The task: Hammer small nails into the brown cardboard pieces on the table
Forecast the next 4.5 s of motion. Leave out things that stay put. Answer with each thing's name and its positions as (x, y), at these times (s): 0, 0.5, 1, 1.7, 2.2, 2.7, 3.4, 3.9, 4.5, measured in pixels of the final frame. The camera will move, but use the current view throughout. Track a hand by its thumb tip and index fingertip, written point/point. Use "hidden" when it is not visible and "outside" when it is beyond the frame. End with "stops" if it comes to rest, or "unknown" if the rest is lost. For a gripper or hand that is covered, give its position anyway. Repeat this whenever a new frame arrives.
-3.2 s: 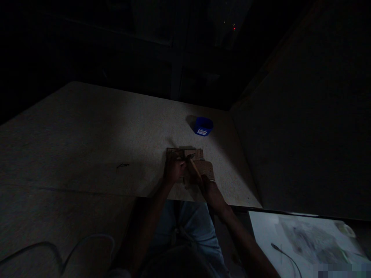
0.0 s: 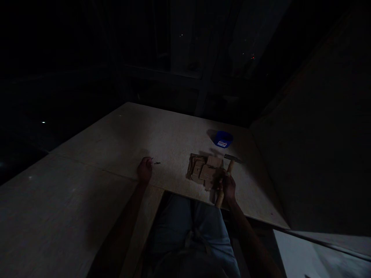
wooden-handled hammer: (228, 173) (233, 178) (231, 177) (231, 177) (230, 178) (231, 178) (231, 177) (232, 174) (221, 169)
small nail: (151, 160) (190, 159) (206, 163) (208, 165) (208, 164) (207, 164) (208, 165) (206, 165) (204, 165)
left hand: (149, 160)/(151, 160) (188, 161)/(191, 160) (204, 165)/(207, 165) stops
right hand: (226, 173)/(223, 179) (231, 180)/(227, 186) (229, 177)/(224, 179) (229, 177)/(224, 180) (229, 177)/(225, 181) (230, 176)/(224, 179) (229, 177)/(224, 180) (230, 175)/(224, 178) (222, 176)/(219, 182)

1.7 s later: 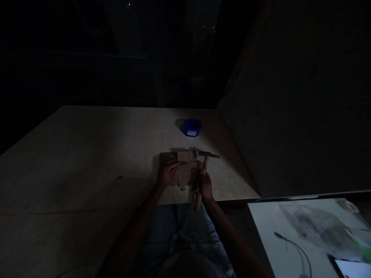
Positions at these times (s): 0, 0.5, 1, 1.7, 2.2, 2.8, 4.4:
wooden-handled hammer: (203, 170) (203, 171) (204, 171) (204, 170) (203, 167) (189, 168) (187, 172)
right hand: (201, 171)/(199, 174) (201, 171)/(199, 175) (202, 171)/(198, 174) (201, 171)/(198, 174) (201, 171)/(197, 174) (190, 177)/(190, 182) (189, 180)/(189, 182)

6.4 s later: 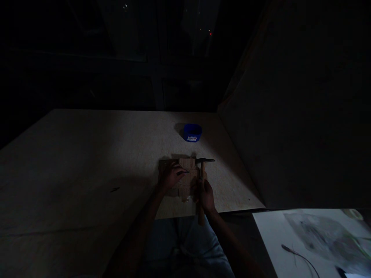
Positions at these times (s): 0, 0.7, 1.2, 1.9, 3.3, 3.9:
small nail: hidden hidden hidden (132, 181) (178, 169) (180, 170)
left hand: (185, 174)/(186, 173) (150, 178)/(147, 172) (110, 194)/(115, 193) (131, 188)/(128, 181) (177, 172)/(175, 169) (178, 175)/(178, 172)
right hand: (200, 180)/(197, 185) (204, 183)/(201, 189) (204, 185)/(202, 191) (204, 186)/(202, 191) (204, 185)/(199, 188) (204, 186)/(200, 187)

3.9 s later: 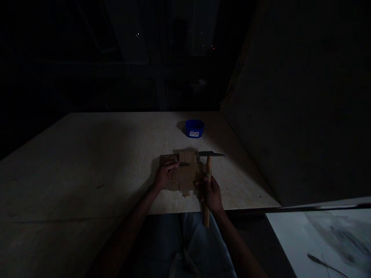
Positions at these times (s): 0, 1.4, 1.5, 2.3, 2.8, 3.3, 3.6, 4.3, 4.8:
wooden-handled hammer: (209, 174) (207, 175) (207, 175) (191, 170) (187, 176) (189, 173) (193, 165) (199, 167) (200, 168)
right hand: (205, 178)/(202, 182) (204, 177)/(202, 182) (204, 177)/(202, 182) (189, 183)/(189, 186) (189, 185)/(189, 187) (189, 183)/(189, 187) (190, 172)/(188, 180) (197, 169)/(194, 178) (198, 169)/(195, 178)

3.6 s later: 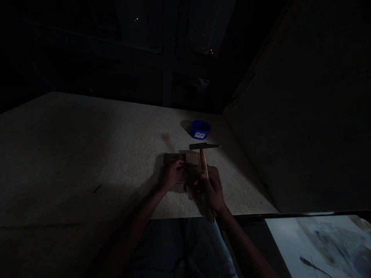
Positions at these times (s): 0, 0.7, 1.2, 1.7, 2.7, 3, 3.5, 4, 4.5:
wooden-handled hammer: (205, 168) (209, 170) (210, 170) (212, 171) (217, 174) (216, 173) (212, 173) stops
small nail: (97, 188) (97, 188) (97, 188) (97, 188) (98, 194) (156, 176) (189, 162) stops
left hand: (184, 167)/(186, 164) (188, 170)/(190, 163) (187, 167)/(189, 167) (185, 170)/(187, 163) (93, 193)/(100, 191) (149, 174)/(151, 171) (182, 164)/(186, 163) (182, 167)/(189, 165) (183, 167)/(187, 162)
right hand: (203, 175)/(198, 182) (209, 171)/(202, 181) (209, 172)/(203, 180) (212, 173)/(205, 180) (217, 175)/(210, 180) (214, 174)/(208, 182) (211, 173)/(204, 184) stops

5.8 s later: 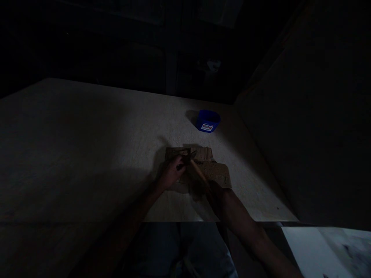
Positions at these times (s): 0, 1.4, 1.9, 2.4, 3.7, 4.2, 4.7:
wooden-handled hammer: (201, 175) (217, 167) (216, 168) (216, 169) (245, 180) (272, 210) (258, 210)
stack of brown cardboard pieces: (195, 170) (195, 170) (195, 170) (195, 170) hidden (225, 170) (253, 171)
small nail: (185, 160) (193, 162) (193, 162) (195, 163) hidden hidden hidden
left hand: (184, 166)/(186, 161) (191, 164)/(194, 162) (192, 165)/(194, 163) (195, 166)/(198, 164) unknown
right hand: (206, 193)/(203, 193) (214, 170)/(210, 181) (213, 170)/(210, 179) (213, 170)/(210, 179) (244, 183)/(234, 188) (272, 227)/(261, 219) (266, 232)/(254, 217)

